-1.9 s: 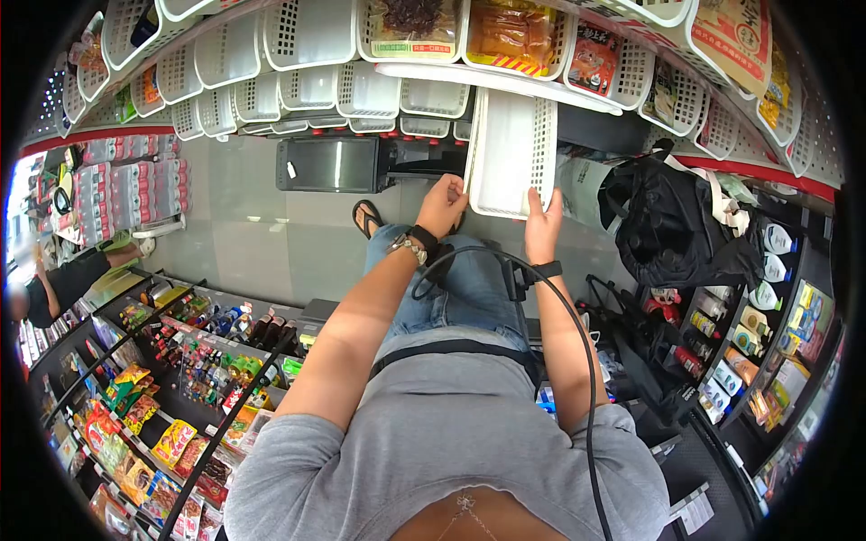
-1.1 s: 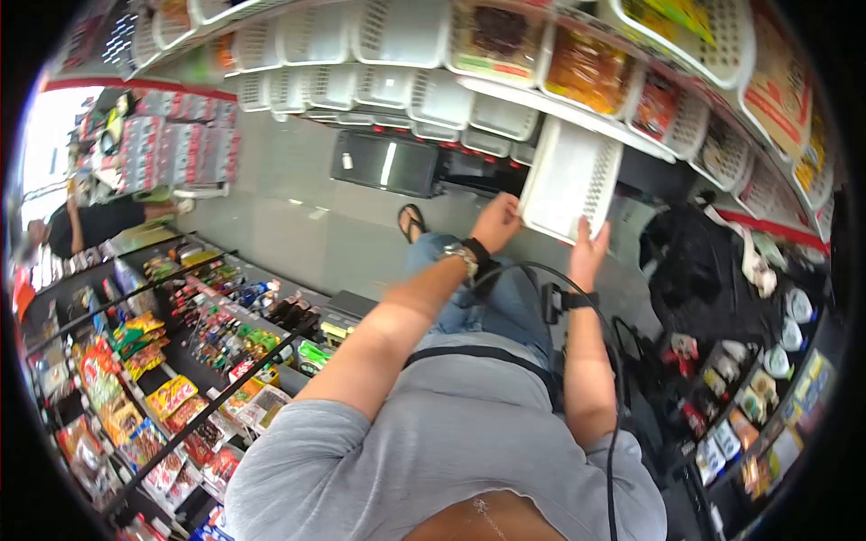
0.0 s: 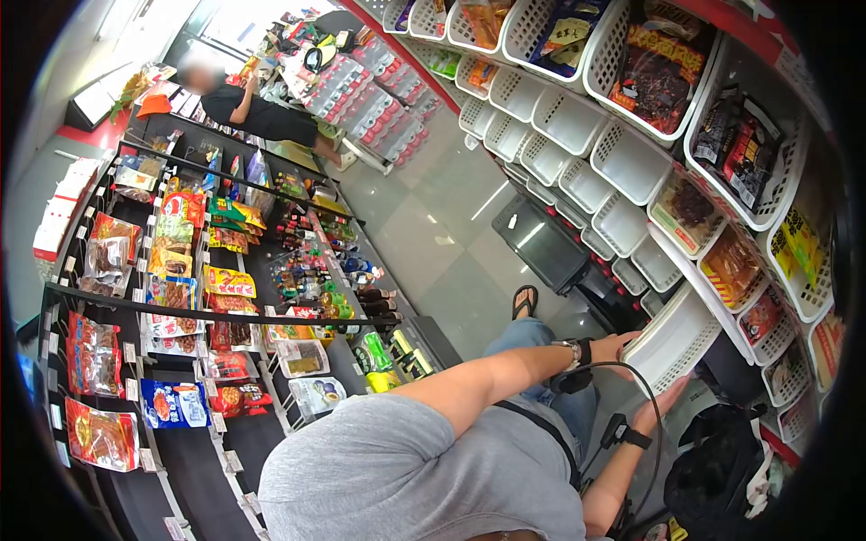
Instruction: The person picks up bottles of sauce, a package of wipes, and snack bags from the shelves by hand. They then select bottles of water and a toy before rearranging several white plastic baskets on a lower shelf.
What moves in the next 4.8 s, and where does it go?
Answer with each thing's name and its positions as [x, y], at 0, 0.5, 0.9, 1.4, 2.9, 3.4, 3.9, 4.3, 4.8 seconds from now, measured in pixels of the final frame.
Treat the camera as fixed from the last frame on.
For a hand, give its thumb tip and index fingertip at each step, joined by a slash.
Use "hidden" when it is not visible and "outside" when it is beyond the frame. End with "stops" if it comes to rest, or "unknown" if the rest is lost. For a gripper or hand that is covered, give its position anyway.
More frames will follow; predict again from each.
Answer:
stack of white plastic baskets: [673, 341] [673, 340] [672, 338] [670, 339] [672, 346] [677, 365] [671, 382] [665, 389] [658, 389]
white plastic basket: [655, 264] [655, 264] [655, 264] [655, 264] [655, 264] [655, 264] [659, 273] [657, 300] [655, 301]
left hand: [628, 375]/[646, 327] [640, 351]/[643, 327] [642, 344]/[644, 324] [656, 324]/[653, 312] [644, 330]/[645, 327] [642, 273]/[634, 269] [643, 280]/[639, 285] [627, 325]/[623, 328] [619, 330]/[617, 329]
right hand: [684, 379]/[689, 368] [681, 375]/[678, 362] [679, 371]/[681, 360] [673, 375]/[680, 366] [652, 386]/[655, 378] [650, 408]/[654, 400] [640, 430]/[645, 420] [632, 440]/[636, 430] [626, 442]/[629, 432]

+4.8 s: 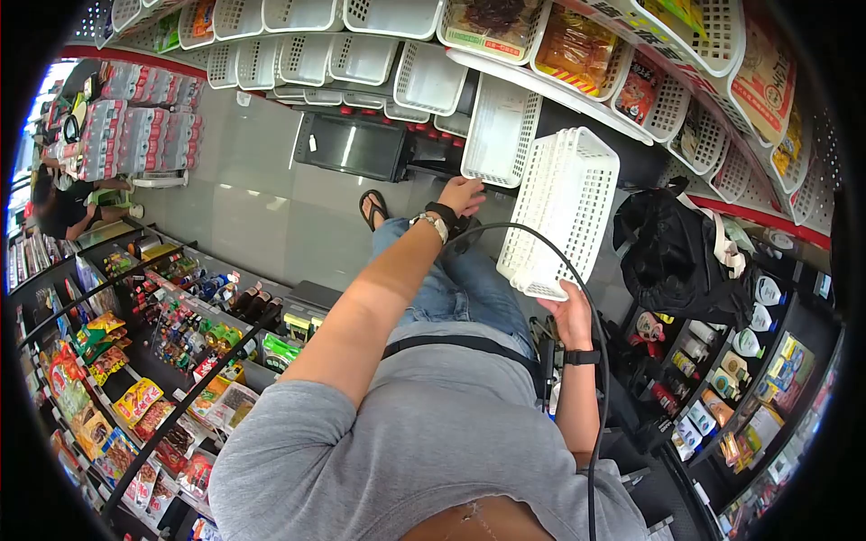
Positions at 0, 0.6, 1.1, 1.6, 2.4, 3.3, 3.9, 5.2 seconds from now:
stack of white plastic baskets: [560, 214] [530, 197] [515, 164] [503, 152] [498, 146] [509, 152] [512, 159] [544, 201]
white plastic basket: [501, 131] [490, 124] [502, 156] hidden hidden hidden hidden hidden
white plastic basket: [430, 78] [430, 78] [430, 78] [430, 78] [430, 78] [430, 78] [429, 78] [468, 133]
left hand: [479, 179]/[476, 180] [460, 180]/[461, 159] [460, 204]/[458, 181] [456, 204]/[459, 179] [470, 218]/[454, 171] [457, 186]/[457, 171] [406, 105]/[393, 92] [434, 198]/[427, 172]
right hand: [564, 280]/[558, 269] [547, 265]/[540, 253] [528, 225]/[523, 216] [521, 207]/[519, 199] [505, 201]/[512, 195] [517, 206]/[523, 198] [521, 212]/[523, 204] [551, 265]/[551, 256]

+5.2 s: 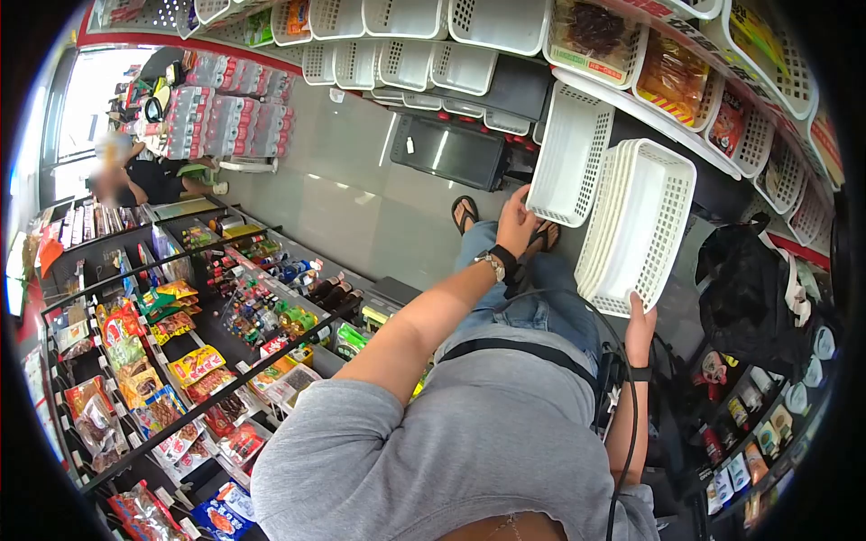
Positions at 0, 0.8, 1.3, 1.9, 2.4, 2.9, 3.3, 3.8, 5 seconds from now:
stack of white plastic baskets: [636, 227] [581, 171] [578, 165] [575, 164] [568, 161] [549, 127] [542, 112] [538, 97] [544, 94]
left hand: [531, 213]/[526, 187] [529, 227]/[529, 197] [536, 228]/[533, 196] [531, 226]/[529, 197] [545, 240]/[529, 191] [527, 185]/[517, 158] [517, 152]/[509, 130] [516, 117]/[508, 102] [521, 115]/[505, 89]
right hand: [636, 294]/[636, 284] [598, 237]/[597, 229] [597, 226]/[598, 215] [590, 226]/[593, 213] [583, 224]/[584, 212] [570, 187]/[571, 166] [557, 159]/[563, 142] [553, 127]/[562, 112] [557, 122]/[576, 119]

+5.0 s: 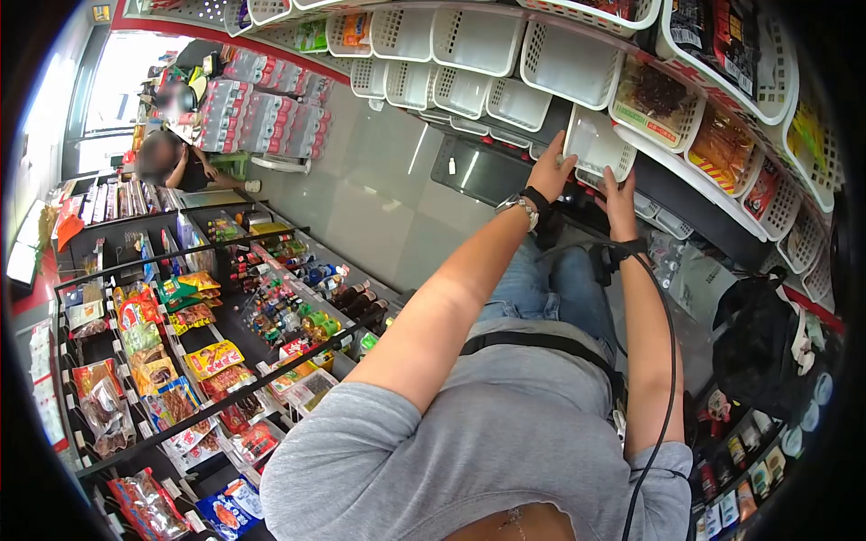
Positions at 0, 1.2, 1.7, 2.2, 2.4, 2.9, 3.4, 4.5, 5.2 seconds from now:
white plastic basket: [518, 104] [518, 104] [522, 111] [507, 127] [505, 140] [460, 161] [446, 126] [455, 122] [453, 121]
white plastic basket: [461, 92] [461, 92] [461, 92] [462, 95] [463, 103] [460, 112] [467, 134] [445, 124] hidden
left hand: [573, 159]/[560, 129] [438, 122]/[430, 111] [454, 120]/[451, 116] [455, 110]/[456, 115] [452, 126]/[455, 129] [453, 166]/[454, 172] [451, 186]/[455, 189] [442, 177]/[437, 171] [439, 181]/[443, 175]
right hand: [607, 170]/[622, 166] [521, 124]/[526, 132] [531, 132]/[535, 138] [519, 171]/[516, 171] [510, 197]/[507, 196] [489, 222]/[484, 225] [459, 188]/[455, 189] [461, 179]/[474, 175] [472, 154]/[481, 155]

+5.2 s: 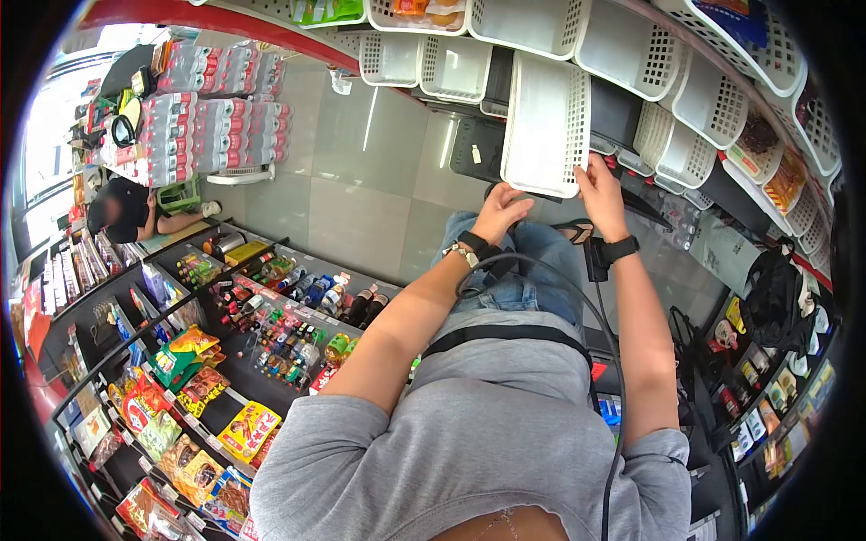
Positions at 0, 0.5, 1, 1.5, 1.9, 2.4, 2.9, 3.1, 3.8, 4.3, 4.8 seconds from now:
white plastic basket: [547, 126] [543, 132] [536, 127] [539, 131] [552, 152] [554, 167] [498, 145] [482, 144] [500, 128] [497, 130] [523, 150]
white plastic basket: [456, 68] [456, 68] [456, 68] [456, 68] [456, 68] [478, 88] [472, 130] [498, 134] [497, 131] hidden hidden
left hand: [525, 196]/[518, 184] [508, 189]/[508, 185] [517, 195]/[514, 189] [482, 176]/[479, 173] [435, 86]/[432, 88] [460, 131]/[455, 130] [464, 190]/[461, 181] [465, 201]/[459, 187] [467, 205]/[464, 189] [460, 197]/[461, 189] [386, 94]/[384, 97]
right hand: [575, 168]/[579, 167] [568, 186]/[571, 180] [565, 166]/[570, 163] [564, 173]/[565, 175] [575, 202]/[577, 203] [580, 228]/[580, 226] [537, 202]/[538, 198] [528, 189]/[531, 185] [534, 173]/[537, 171] [528, 172]/[528, 170] [552, 199]/[551, 195]

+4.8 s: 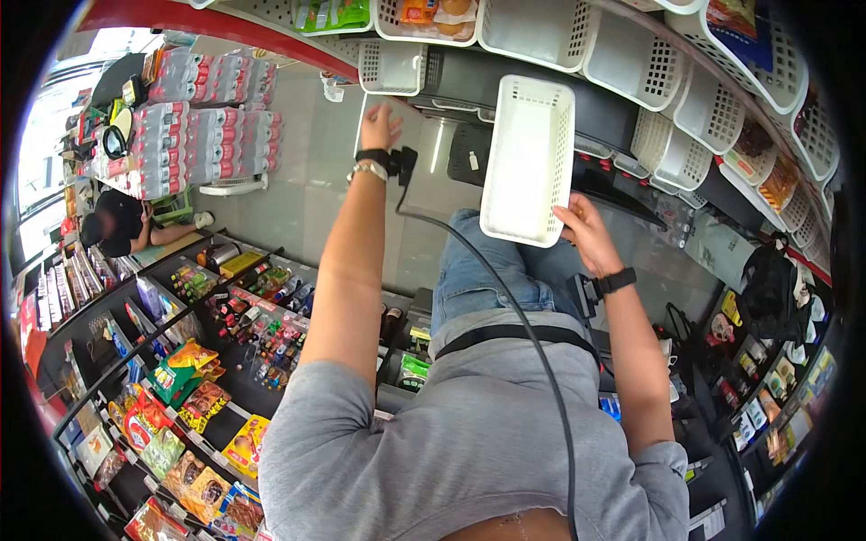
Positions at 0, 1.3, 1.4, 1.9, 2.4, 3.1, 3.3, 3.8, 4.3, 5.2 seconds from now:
white plastic basket: [528, 160] [476, 176] [465, 167] [470, 135] [467, 136] [465, 139] [465, 138] [431, 99] [399, 65] [407, 72]
white plastic basket: [392, 68] [430, 158] [444, 164] [467, 137] hidden hidden hidden hidden hidden hidden
left hand: [387, 103]/[384, 106] [433, 206]/[428, 208] [437, 210]/[435, 209] [450, 207]/[445, 209] [452, 212]/[444, 210] [442, 208]/[445, 201] [435, 206]/[442, 200] [406, 137]/[410, 137] [383, 84]/[392, 86] [618, 183]/[609, 155]
right hand: [557, 207]/[555, 203] [521, 229]/[513, 212] [508, 218]/[502, 205] [505, 171]/[503, 171] [497, 174]/[499, 171] [485, 182]/[497, 177] [481, 186]/[494, 179] [538, 207]/[543, 190] [610, 239]/[609, 231] [699, 175]/[692, 162]

